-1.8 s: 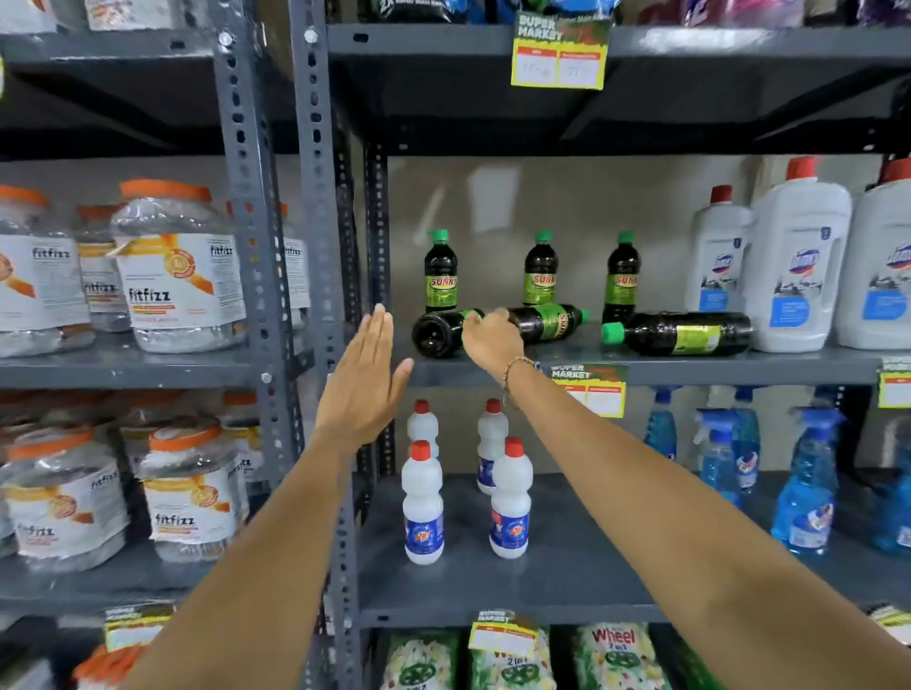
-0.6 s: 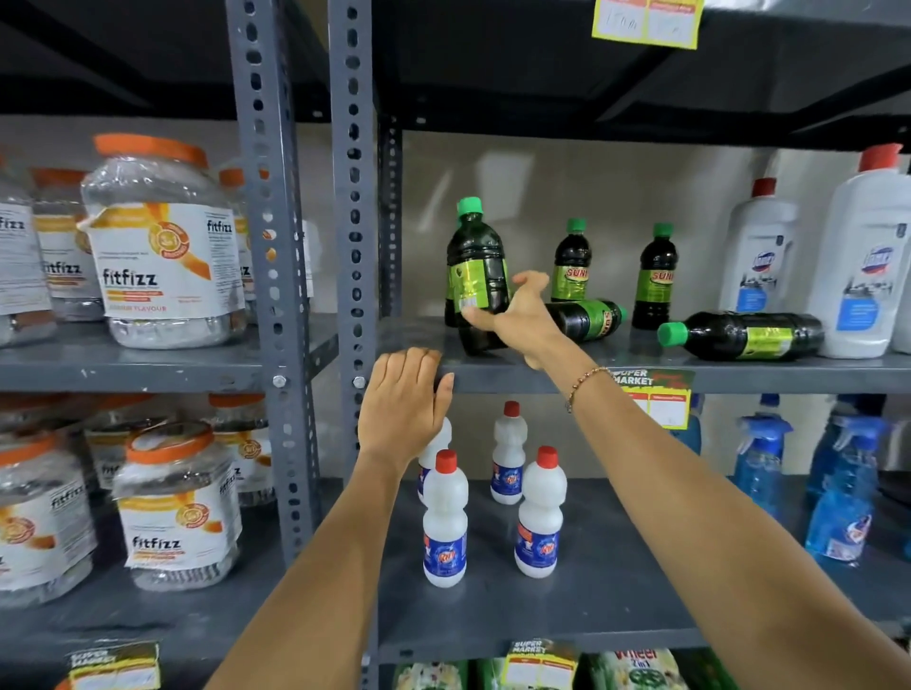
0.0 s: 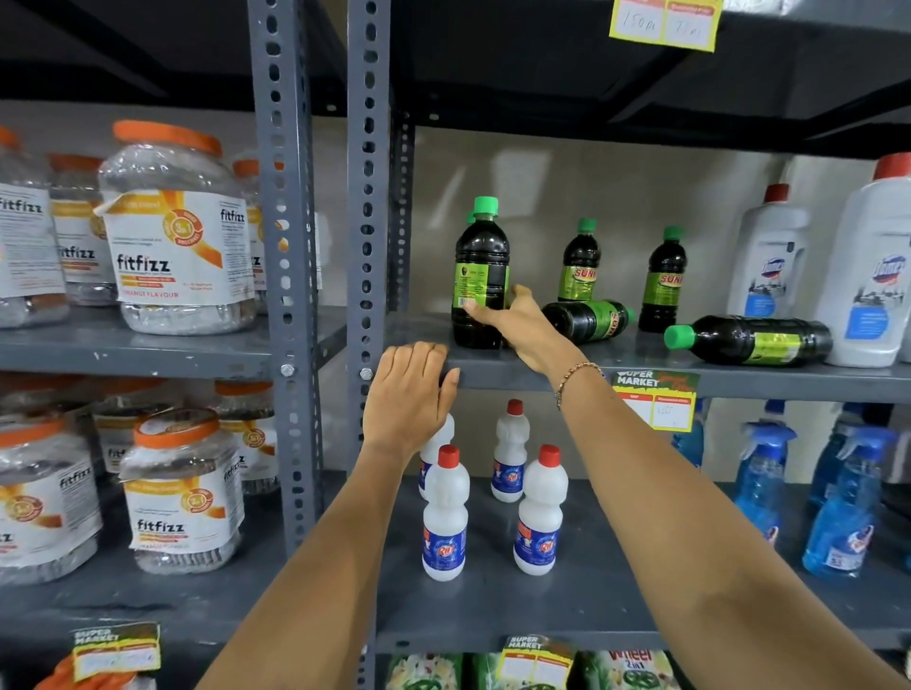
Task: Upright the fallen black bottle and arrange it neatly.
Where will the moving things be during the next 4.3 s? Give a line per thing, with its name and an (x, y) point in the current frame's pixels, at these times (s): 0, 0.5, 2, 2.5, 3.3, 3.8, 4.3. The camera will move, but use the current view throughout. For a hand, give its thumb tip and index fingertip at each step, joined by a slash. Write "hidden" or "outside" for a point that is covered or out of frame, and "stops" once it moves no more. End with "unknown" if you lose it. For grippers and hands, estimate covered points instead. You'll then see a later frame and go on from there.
left hand: (450, 365)/(431, 353) (451, 366)/(432, 353) (450, 366)/(433, 351) (450, 367)/(432, 353) (451, 367)/(433, 356) (476, 323)/(435, 313) (472, 326)/(465, 323)
right hand: (460, 315)/(492, 293) (467, 326)/(504, 293) (462, 335)/(493, 300) (455, 336)/(502, 293) (448, 336)/(496, 306) (489, 336)/(510, 313) (492, 338)/(498, 322)

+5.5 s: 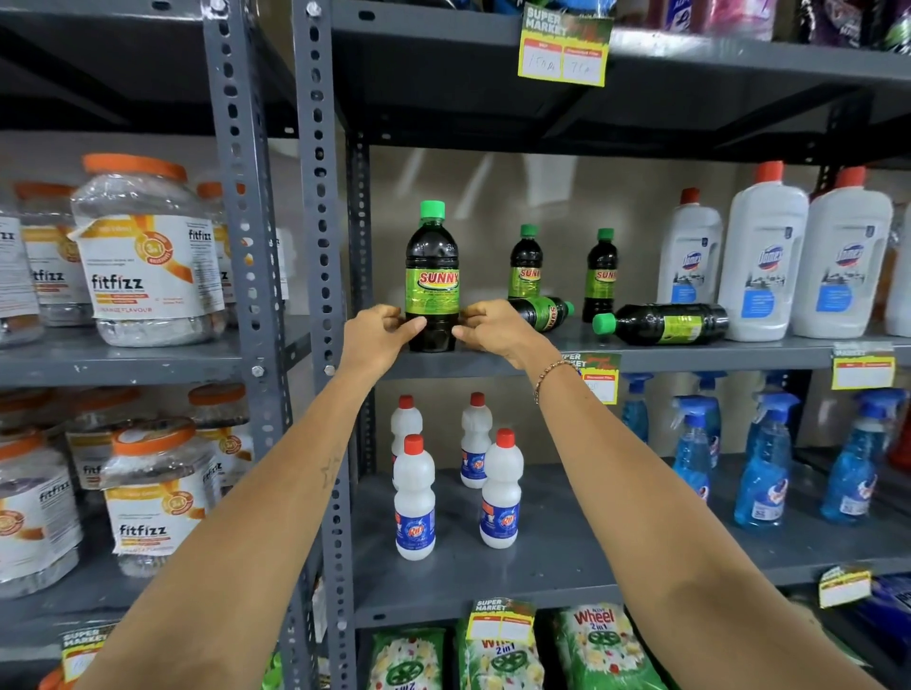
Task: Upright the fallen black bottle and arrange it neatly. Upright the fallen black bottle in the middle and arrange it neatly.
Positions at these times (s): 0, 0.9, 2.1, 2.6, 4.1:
black Sunny bottle with green cap: (538, 313) (520, 319) (533, 325) (545, 282) (537, 284)
left hand: (418, 316)/(402, 313) (505, 355)/(487, 348) (505, 352)/(488, 350) (521, 345)/(502, 355) (519, 347)/(505, 353)
right hand: (457, 329)/(460, 321) (522, 286)/(549, 286) (525, 301)/(554, 283) (542, 304)/(559, 291) (535, 327)/(565, 305)

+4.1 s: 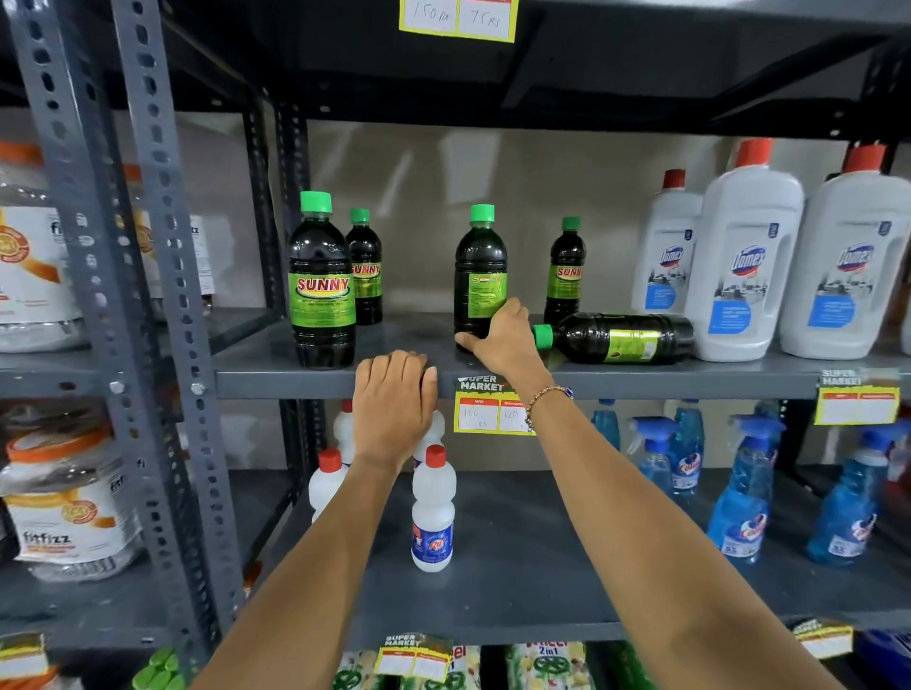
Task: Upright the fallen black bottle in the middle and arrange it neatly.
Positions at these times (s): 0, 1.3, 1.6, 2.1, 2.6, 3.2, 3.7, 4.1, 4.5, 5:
left hand: (424, 366)/(414, 370) (425, 367)/(415, 370) (425, 368)/(415, 369) (424, 367)/(415, 369) (425, 367)/(415, 372) (494, 333)/(460, 315) (479, 334)/(466, 315) (485, 343)/(465, 318) (491, 348)/(470, 321) (488, 350)/(466, 322)
right hand: (458, 337)/(500, 311) (466, 343)/(498, 312) (467, 343)/(503, 306) (466, 342)/(496, 309) (465, 343)/(496, 314) (493, 330)/(502, 327) (490, 330)/(499, 327) (494, 334)/(503, 331) (500, 339)/(506, 336) (499, 343)/(508, 333)

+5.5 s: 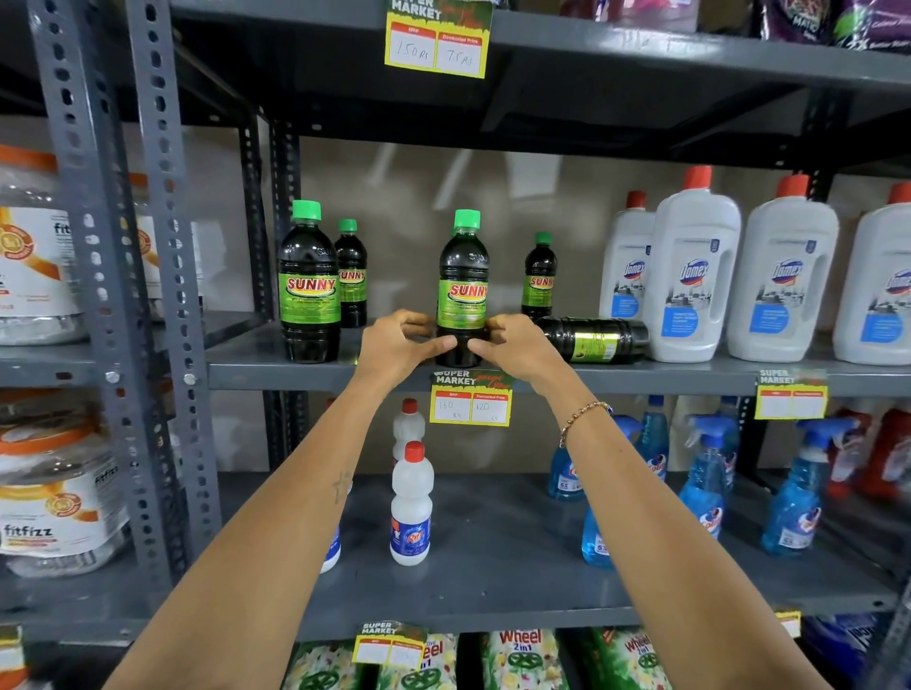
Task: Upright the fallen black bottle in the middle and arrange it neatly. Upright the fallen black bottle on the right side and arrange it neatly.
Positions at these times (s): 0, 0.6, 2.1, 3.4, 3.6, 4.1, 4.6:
black Sunny bottle with green cap: (585, 340) (579, 342) (574, 296) stops
left hand: (450, 337)/(428, 327) (545, 371)/(530, 362) stops
right hand: (473, 342)/(480, 336) (571, 340)/(575, 304) (558, 343)/(582, 310) (558, 349)/(584, 316) (557, 348)/(586, 317) (558, 347)/(583, 323) (554, 350)/(578, 327)

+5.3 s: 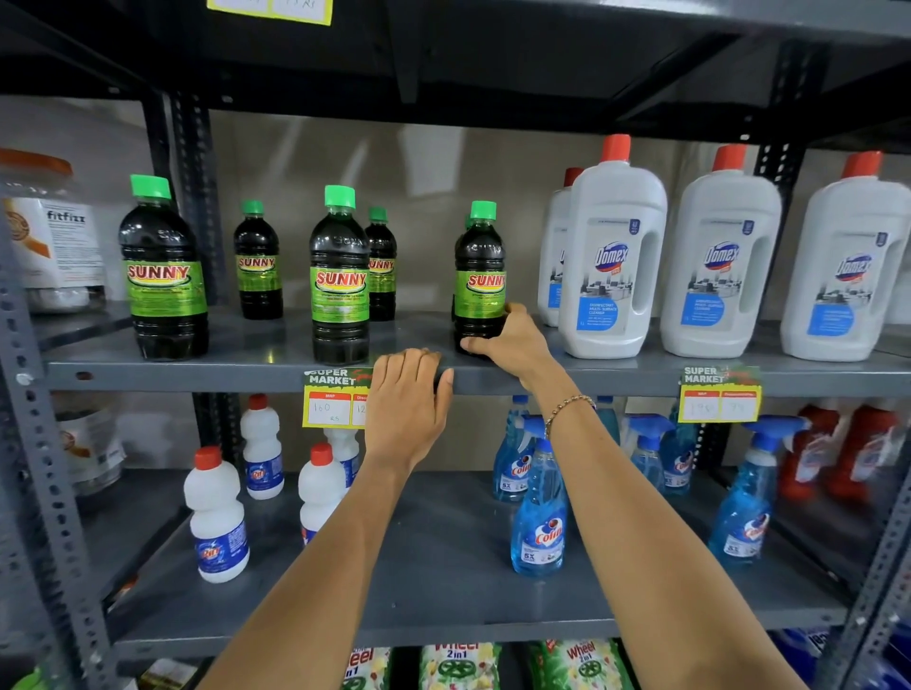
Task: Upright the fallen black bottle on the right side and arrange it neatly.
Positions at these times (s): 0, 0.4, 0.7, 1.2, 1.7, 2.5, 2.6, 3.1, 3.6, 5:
left hand: (442, 369)/(428, 364) (442, 369)/(428, 364) (442, 368)/(429, 364) (449, 357)/(430, 371) (474, 335)/(459, 316) (478, 342)/(463, 318) (477, 342)/(462, 317) (472, 349)/(453, 321) (318, 316)/(288, 297) (331, 345)/(314, 336)
right hand: (460, 345)/(497, 315) (452, 341)/(501, 314) (453, 340)/(498, 315) (471, 342)/(491, 324) (489, 335)/(493, 321) (495, 340)/(497, 327) (495, 340)/(498, 327) (506, 335)/(512, 325) (365, 327)/(385, 310) (367, 347)/(379, 330)

